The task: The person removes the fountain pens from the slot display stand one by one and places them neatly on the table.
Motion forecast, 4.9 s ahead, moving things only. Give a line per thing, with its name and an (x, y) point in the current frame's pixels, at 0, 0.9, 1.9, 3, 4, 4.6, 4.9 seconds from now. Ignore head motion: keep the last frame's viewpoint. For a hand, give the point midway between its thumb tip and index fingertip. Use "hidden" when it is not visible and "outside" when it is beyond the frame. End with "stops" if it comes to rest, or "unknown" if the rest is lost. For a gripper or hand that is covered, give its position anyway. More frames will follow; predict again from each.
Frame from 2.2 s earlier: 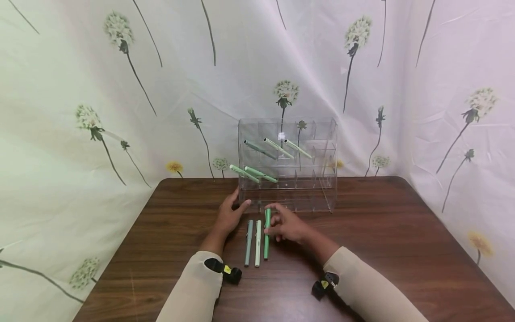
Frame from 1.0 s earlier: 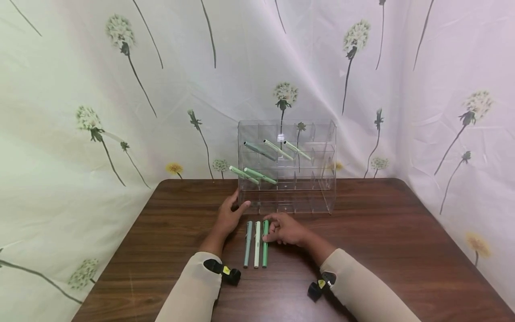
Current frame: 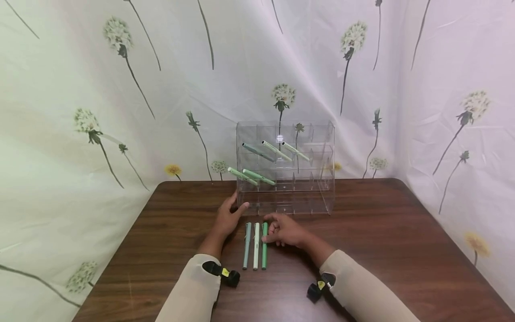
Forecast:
right hand: (252, 227) (254, 222) (258, 200) (250, 177) (242, 176) stops

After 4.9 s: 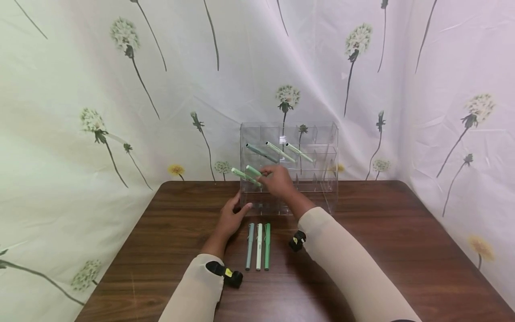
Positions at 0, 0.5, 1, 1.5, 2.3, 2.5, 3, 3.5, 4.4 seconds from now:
medium green fountain pen: (262, 176) (262, 174) (265, 166) (270, 163) (279, 188) (279, 198) (280, 213) (279, 224) (278, 241)
right hand: (246, 175) (248, 173) (252, 166) (257, 164) (267, 187) (269, 185) (269, 196) (269, 208) (265, 226)

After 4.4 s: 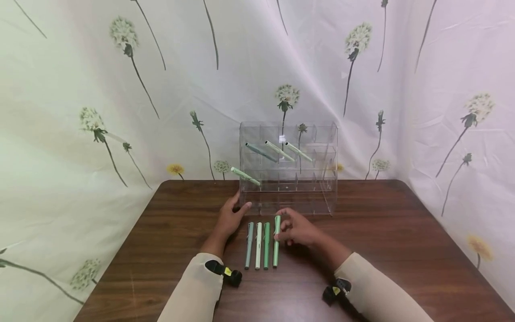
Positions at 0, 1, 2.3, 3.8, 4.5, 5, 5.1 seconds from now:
right hand: (264, 226) (261, 228) (262, 229) (263, 218) (252, 196) (242, 181) (241, 179)

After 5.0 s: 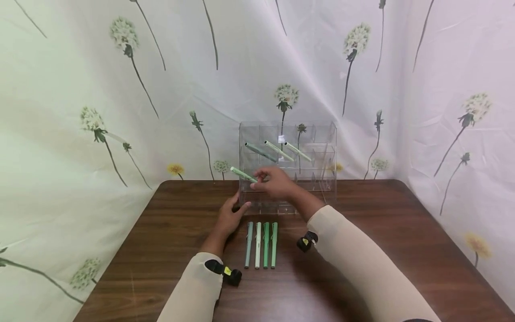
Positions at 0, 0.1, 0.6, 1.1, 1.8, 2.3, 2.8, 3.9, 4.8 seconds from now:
light green fountain pen: (245, 175) (245, 175) (245, 175) (245, 176) (244, 173) (240, 162) (251, 161) (281, 194) (288, 216)
right hand: (241, 181) (240, 179) (234, 176) (232, 176) (231, 174) (227, 163) (240, 165) (267, 181) (275, 201)

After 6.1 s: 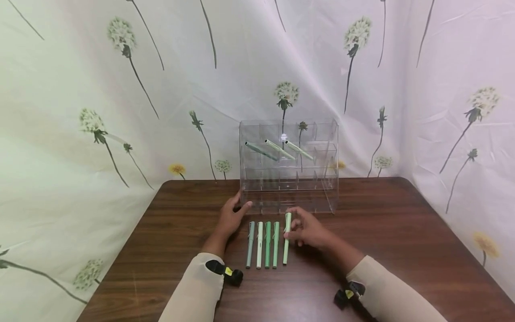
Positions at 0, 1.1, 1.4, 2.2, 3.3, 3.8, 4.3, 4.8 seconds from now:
right hand: (275, 223) (273, 228) (273, 229) (273, 227) (280, 219) (286, 194) (293, 163) (296, 145)

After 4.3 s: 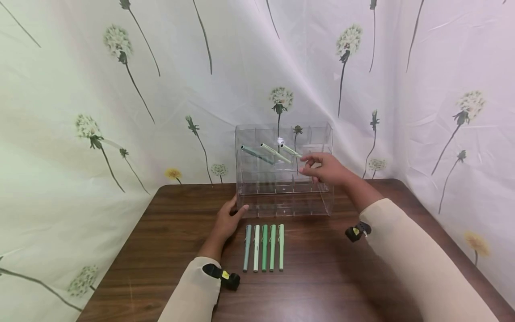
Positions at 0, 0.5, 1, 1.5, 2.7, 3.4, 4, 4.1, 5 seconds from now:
pale mint fountain pen: (295, 153) (295, 153) (295, 153) (295, 153) (296, 148) (302, 128) (302, 133) (301, 136) (293, 177)
right hand: (288, 166) (292, 148) (285, 150) (280, 153) (282, 148) (290, 131) (290, 133) (288, 134) (278, 161)

